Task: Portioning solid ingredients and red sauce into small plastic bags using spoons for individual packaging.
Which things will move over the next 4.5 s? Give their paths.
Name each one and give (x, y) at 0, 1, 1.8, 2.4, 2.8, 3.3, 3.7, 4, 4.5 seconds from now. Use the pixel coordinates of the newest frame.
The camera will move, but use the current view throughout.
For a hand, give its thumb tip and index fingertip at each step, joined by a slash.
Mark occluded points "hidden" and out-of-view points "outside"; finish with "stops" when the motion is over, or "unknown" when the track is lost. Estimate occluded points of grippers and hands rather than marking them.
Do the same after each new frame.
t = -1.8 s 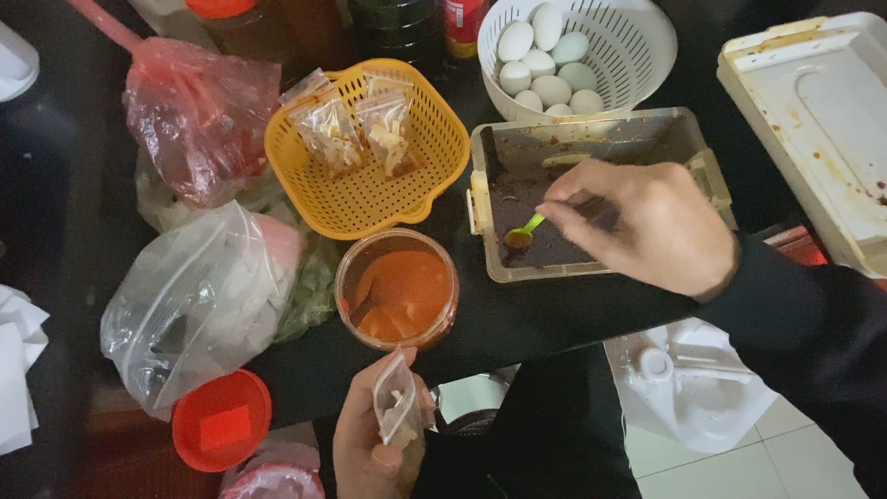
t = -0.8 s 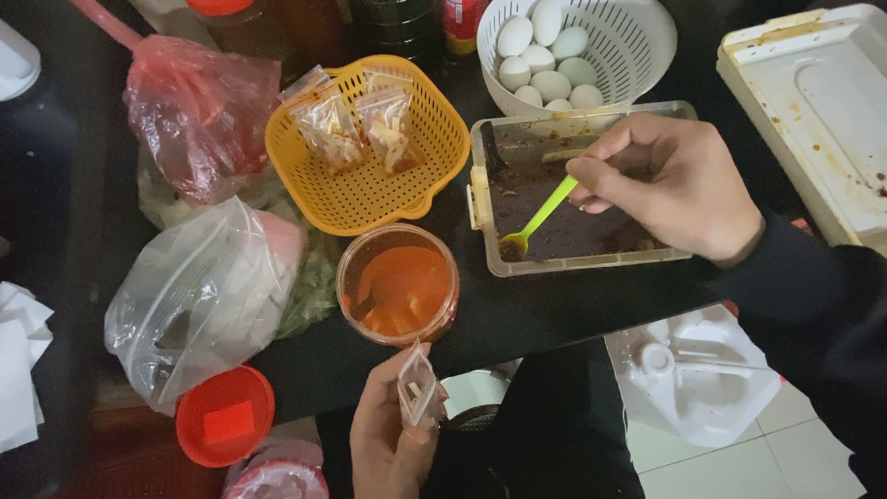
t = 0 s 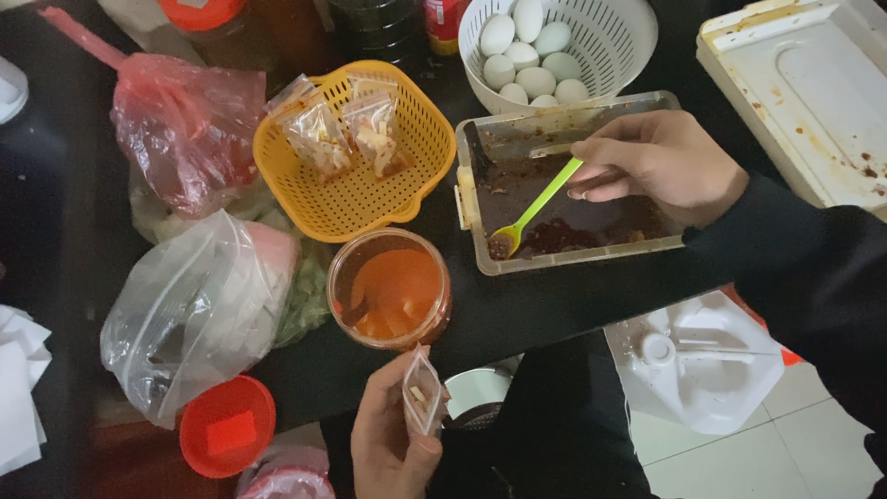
green plastic spoon: (541, 201) (590, 161) (518, 234) (552, 174) (570, 162) (582, 144) (591, 147) (570, 174) (541, 197)
small clear zip bag: (424, 396) (523, 330) (505, 394) (504, 391) (508, 384) (516, 350) (523, 307) (511, 328) (507, 342)
left hand: (433, 433)/(423, 351) (574, 347)/(511, 278) (557, 419)/(499, 347) (551, 407)/(493, 339) (558, 404)/(497, 334) (570, 375)/(502, 303) (571, 309)/(499, 264) (557, 335)/(492, 282) (553, 350)/(485, 299)
right hand: (579, 149)/(575, 157) (651, 96)/(641, 110) (522, 224)/(524, 220) (600, 113)/(598, 121) (625, 98)/(624, 112) (642, 89)/(631, 108) (654, 87)/(642, 105) (619, 113)/(614, 119) (576, 143)/(575, 147)

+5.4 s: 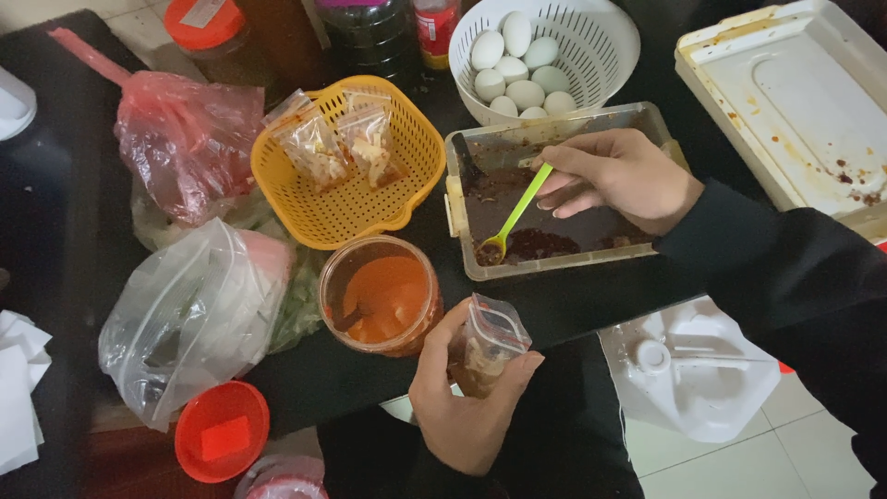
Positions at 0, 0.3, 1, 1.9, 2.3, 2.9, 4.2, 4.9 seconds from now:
green plastic spoon: (520, 209) (519, 205) (551, 171) (530, 193) (540, 183) (555, 177) (530, 265) (526, 283)
small clear zip bag: (489, 345) (486, 345) (490, 339) (487, 345) (491, 329) (496, 296) (490, 301) (487, 305)
left hand: (536, 355)/(470, 303) (532, 354)/(468, 304) (536, 350)/(473, 293) (535, 356)/(471, 303) (534, 334)/(472, 286) (539, 291)/(476, 268) (542, 297)/(461, 265) (539, 297)/(457, 267)
right hand: (548, 151)/(528, 167) (548, 146)/(532, 165) (589, 106)/(576, 136) (563, 130)/(554, 154) (578, 115)/(565, 137) (593, 107)/(579, 134) (597, 249)/(565, 226) (584, 286)/(573, 254)

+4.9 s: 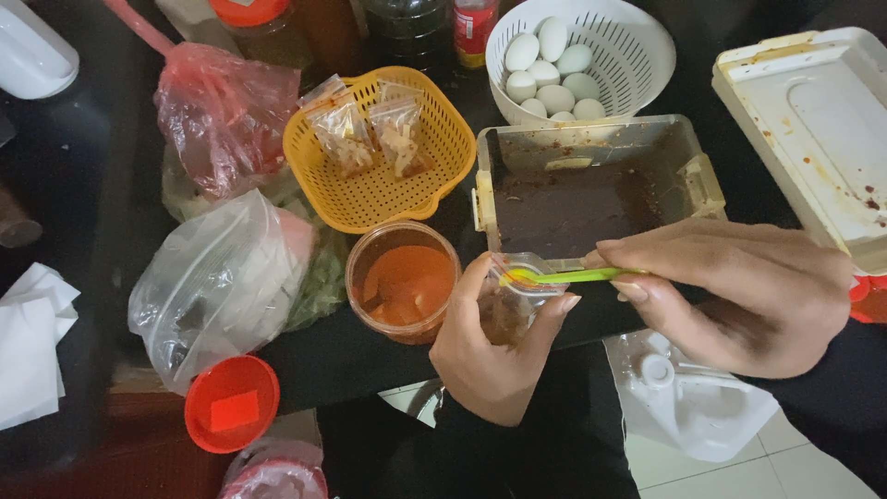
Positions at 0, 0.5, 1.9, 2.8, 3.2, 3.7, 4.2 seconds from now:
green plastic spoon: (565, 277) (573, 264) hidden (506, 255) stops
small clear zip bag: (516, 299) (514, 304) (496, 345) (485, 370) (479, 366) (454, 404) (468, 345)
left hand: (569, 295)/(488, 260) (567, 299)/(486, 260) (540, 359)/(469, 300) (474, 348)/(483, 334) (471, 354)/(474, 359) (437, 392)/(467, 377) (437, 330)/(437, 321)
right hand: (626, 284)/(617, 251) (661, 280)/(623, 220) (505, 259)/(500, 241) (507, 347)/(504, 340) (500, 361)/(505, 363) (494, 392)/(489, 385) (508, 340)/(505, 313)

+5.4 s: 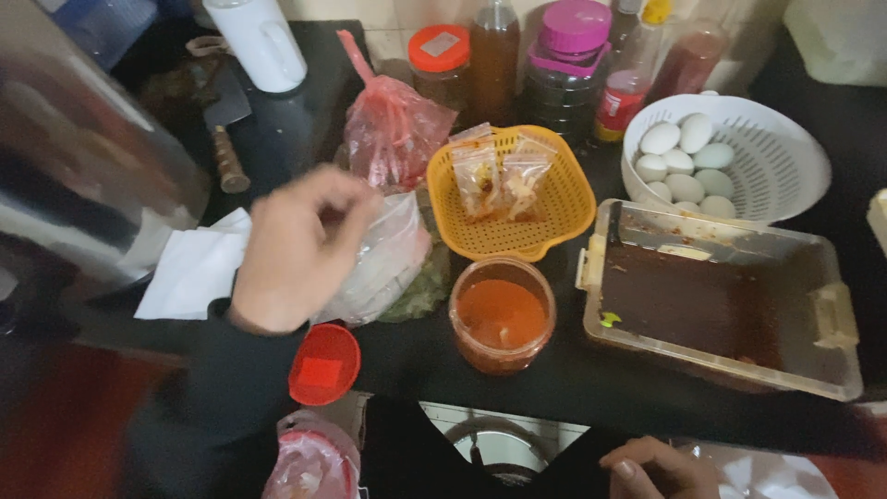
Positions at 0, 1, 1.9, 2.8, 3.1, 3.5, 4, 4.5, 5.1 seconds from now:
small clear zip bag: hidden hidden hidden hidden hidden (440, 390) (499, 419) (488, 405) (472, 431)
left hand: (371, 201)/(374, 207) (373, 264)/(367, 261) (359, 260)/(359, 260) (368, 273)/(360, 282) (357, 269)/(338, 277) (409, 366)/(414, 358) (473, 408)/(467, 404) (474, 434)/(489, 430) (503, 466)/(493, 469)
right hand: (617, 459)/(602, 466) (557, 466)/(557, 483) (540, 465)/(541, 484) (529, 471)/(533, 487) (537, 465)/(542, 485) (555, 459)/(545, 419) (528, 437)/(528, 433) (495, 461)/(488, 413) (502, 470)/(495, 464)

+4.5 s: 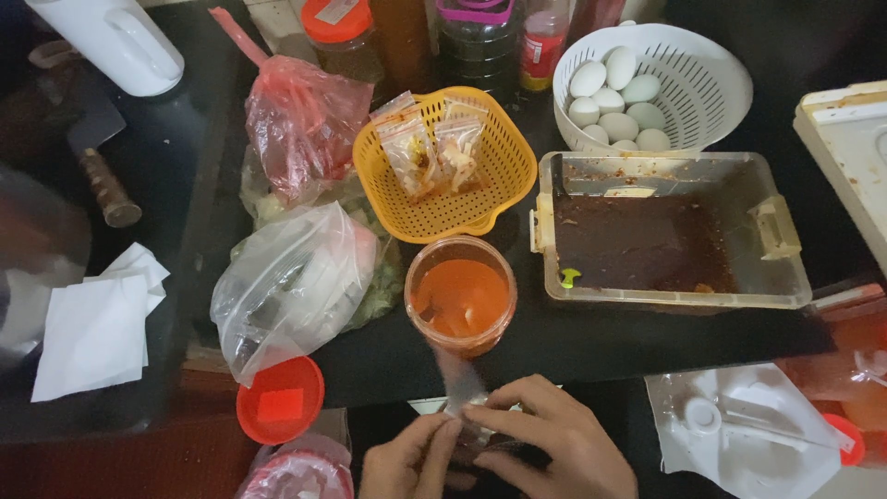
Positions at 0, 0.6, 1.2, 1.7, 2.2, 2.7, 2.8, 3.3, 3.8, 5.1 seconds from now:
small clear zip bag: (464, 398) (452, 432) (476, 426) (487, 422) (485, 443) (466, 436) (462, 436) (452, 460) (449, 450) (389, 388)
metal spoon: (425, 309) (425, 309) (425, 309) (425, 309) (425, 309) hidden hidden hidden (446, 316) (487, 222)
left hand: (456, 429)/(471, 420) (490, 460)/(481, 465) (473, 449)/(467, 462) (529, 463)/(490, 442) (512, 455)/(473, 399) (500, 469)/(456, 404) (497, 472)/(447, 408) (488, 493)/(437, 435) (486, 485)/(434, 424) (430, 406)/(375, 358)
right hand: (482, 456)/(465, 410) (490, 466)/(483, 460) (500, 418)/(512, 436) (511, 412)/(528, 429) (496, 435)/(511, 445) (496, 429)/(488, 424) (487, 383)/(477, 373) (430, 317)/(437, 309) (430, 312)/(445, 303) (483, 186)/(519, 221)

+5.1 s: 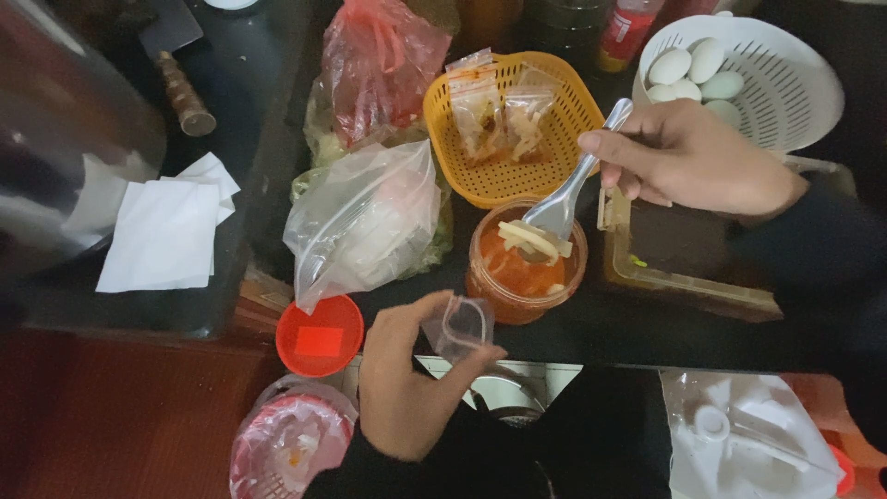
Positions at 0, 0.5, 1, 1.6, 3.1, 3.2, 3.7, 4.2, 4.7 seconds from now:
small clear zip bag: (459, 328) (474, 280) (509, 279) (499, 268) (511, 281) (513, 280) (507, 255) (515, 269) (502, 277)
metal spoon: (571, 184) (570, 190) (560, 179) (554, 180) (586, 306) (588, 304) (580, 211) (611, 200) (571, 274)
left hand: (496, 352)/(450, 298) (503, 312)/(476, 253) (559, 311)/(503, 242) (546, 281)/(482, 240) (549, 297)/(495, 241) (554, 297)/(497, 244) (543, 288)/(487, 223) (561, 300)/(501, 233) (549, 294)/(481, 238)
right hand: (584, 143)/(610, 186) (568, 149)/(596, 185) (552, 136)/(599, 181) (559, 146)/(638, 180) (584, 380)/(604, 340) (582, 372)/(598, 330) (603, 172)/(617, 211) (654, 141)/(657, 195) (603, 307)/(593, 264)

